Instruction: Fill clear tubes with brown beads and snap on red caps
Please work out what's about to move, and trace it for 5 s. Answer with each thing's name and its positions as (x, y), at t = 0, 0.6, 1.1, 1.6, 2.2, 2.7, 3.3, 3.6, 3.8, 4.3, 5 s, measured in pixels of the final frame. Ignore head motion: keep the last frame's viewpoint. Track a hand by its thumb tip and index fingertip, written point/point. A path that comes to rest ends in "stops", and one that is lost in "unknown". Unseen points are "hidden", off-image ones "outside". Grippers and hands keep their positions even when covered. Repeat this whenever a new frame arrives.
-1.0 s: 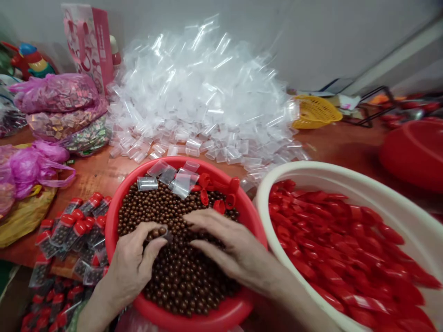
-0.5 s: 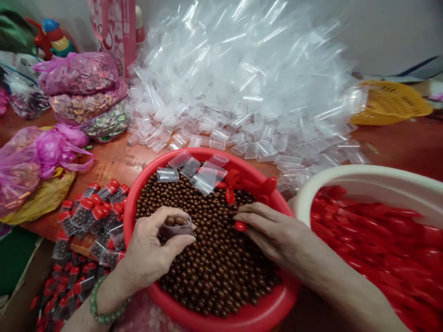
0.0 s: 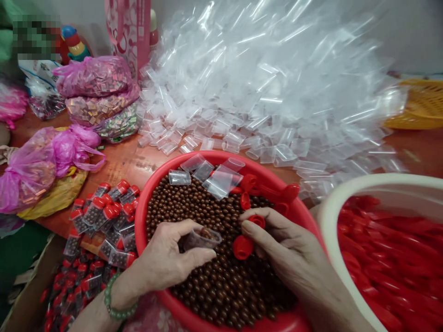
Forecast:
clear plastic tube: (202, 240) (208, 251) (200, 250) (198, 250) (193, 239) (194, 239) (198, 248) (197, 250) (198, 245) (206, 249) (208, 257)
red plastic cap: (248, 237) (226, 234) (212, 231) (227, 239) (244, 248) (209, 257) (206, 234) (197, 240) (225, 233) (218, 237) (205, 243)
left hand: (214, 255)/(213, 250) (227, 272)/(220, 262) (225, 275)/(213, 257) (224, 269)/(218, 258) (214, 253)/(213, 245) (210, 252)/(211, 248) (216, 260)/(217, 257) (213, 262)/(212, 263) (213, 260)/(212, 257) (214, 261)/(220, 260) (217, 270)/(222, 271)
right hand: (240, 219)/(237, 220) (224, 222)/(219, 226) (216, 237)/(207, 231) unknown

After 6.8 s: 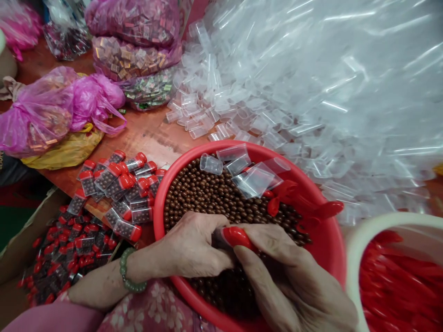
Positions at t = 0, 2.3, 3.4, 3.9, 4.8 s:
clear plastic tube: (249, 185) (244, 190) (232, 239) (219, 230) (227, 220)
red plastic cap: (279, 197) (279, 197) (279, 197) (279, 197) (278, 183)
left hand: (237, 258)/(220, 251) (144, 293)/(157, 265) (234, 244)/(248, 233) (234, 243)/(239, 235) (253, 251)/(243, 212)
right hand: (234, 248)/(238, 235) (252, 185)/(251, 178) (224, 220)/(233, 232) (252, 229)/(235, 218) (265, 197)/(272, 196)

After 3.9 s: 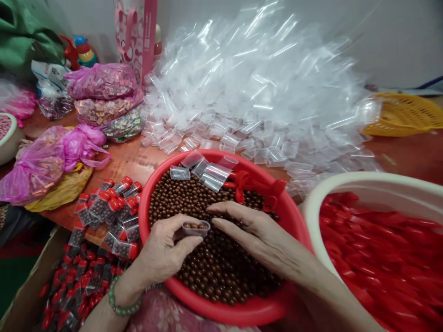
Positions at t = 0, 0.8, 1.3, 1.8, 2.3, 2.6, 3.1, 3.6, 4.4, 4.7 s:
clear plastic tube: (195, 229) (196, 218) (190, 215) (190, 216) (190, 223) (191, 219) (190, 219) stops
red plastic cap: (241, 185) (237, 179) (217, 218) (218, 222) (211, 232) (213, 226) (207, 199) (196, 204) (190, 204) (189, 207)
left hand: (202, 235)/(207, 228) (211, 236)/(203, 208) (207, 235)/(201, 206) (210, 234)/(204, 211) (197, 229)/(206, 216) (193, 219)/(202, 211) (197, 224)/(208, 217) (201, 225)/(209, 223) (194, 225)/(199, 226) (195, 227)/(196, 229)
right hand: (213, 220)/(205, 216) (232, 193)/(238, 191) (231, 231)/(225, 235) (218, 224)/(224, 209) (209, 233)/(201, 220) (211, 232)/(206, 216) (208, 202)/(206, 189) (203, 205)/(198, 194) (197, 208)/(191, 201) (198, 210)/(191, 202)

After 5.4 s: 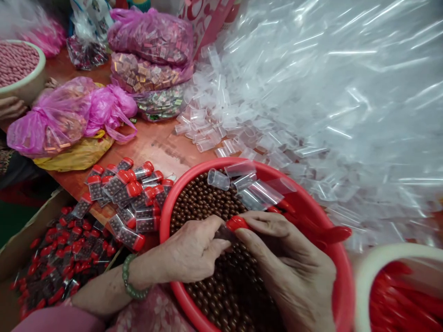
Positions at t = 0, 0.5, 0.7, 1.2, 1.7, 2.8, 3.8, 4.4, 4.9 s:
clear plastic tube: (225, 234) (223, 236) (222, 238) (219, 237) (221, 245) (221, 236) (198, 289) (211, 278) (240, 308)
red plastic cap: (237, 224) (233, 224) (234, 226) (237, 223) (238, 234) (230, 225) (199, 272) (216, 251) (244, 287)
left hand: (227, 244)/(222, 247) (229, 247)/(226, 250) (234, 248)/(235, 249) (245, 263)/(233, 246) (240, 260)/(220, 254) (268, 249)/(237, 253) unknown
right hand: (238, 231)/(243, 225) (233, 231)/(238, 230) (235, 234)/(239, 229) (237, 228)/(243, 231) (237, 241)/(242, 241) (209, 248)/(231, 216) (215, 292)/(204, 263) (193, 297)/(217, 237) (218, 301)/(237, 280)

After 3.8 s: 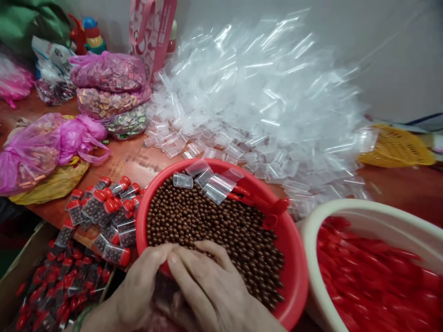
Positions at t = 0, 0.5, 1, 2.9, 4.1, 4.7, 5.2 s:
clear plastic tube: (165, 284) (174, 270) (198, 290) hidden hidden hidden hidden
red plastic cap: (165, 268) (176, 245) (199, 270) hidden hidden hidden hidden
clear plastic tube: (219, 187) (219, 187) (219, 187) (205, 243) (195, 233) (196, 228) (195, 232)
red plastic cap: (276, 213) (276, 213) (276, 213) (276, 213) (245, 236) (224, 226) (221, 233)
right hand: (182, 283)/(167, 258) (165, 294)/(175, 233) (187, 291)/(190, 265) (182, 232)/(179, 228) (246, 232)/(239, 218) (224, 233)/(227, 222) (217, 240)/(213, 234)

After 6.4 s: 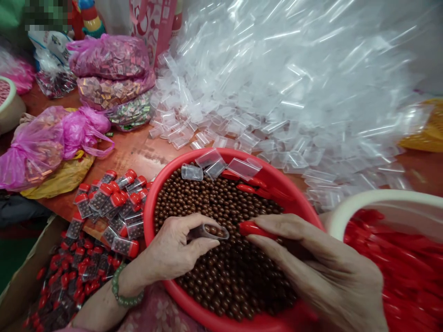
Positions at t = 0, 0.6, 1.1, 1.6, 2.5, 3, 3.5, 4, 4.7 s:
clear plastic tube: (210, 231) (203, 236) (207, 239) (207, 245) (221, 263) (226, 285) (150, 281) hidden hidden
red plastic cap: hidden (214, 228) (213, 227) (214, 238) (226, 245) (226, 265) (153, 271) hidden hidden
clear plastic tube: (244, 168) (244, 168) (244, 168) (244, 168) (244, 168) (244, 168) (244, 168) (222, 167) (191, 184)
left hand: (218, 243)/(225, 236) (219, 245)/(220, 251) (216, 250)/(208, 255) (216, 257)/(211, 262) (254, 277)/(250, 265) (213, 241)/(227, 249) (144, 243)/(163, 276) unknown

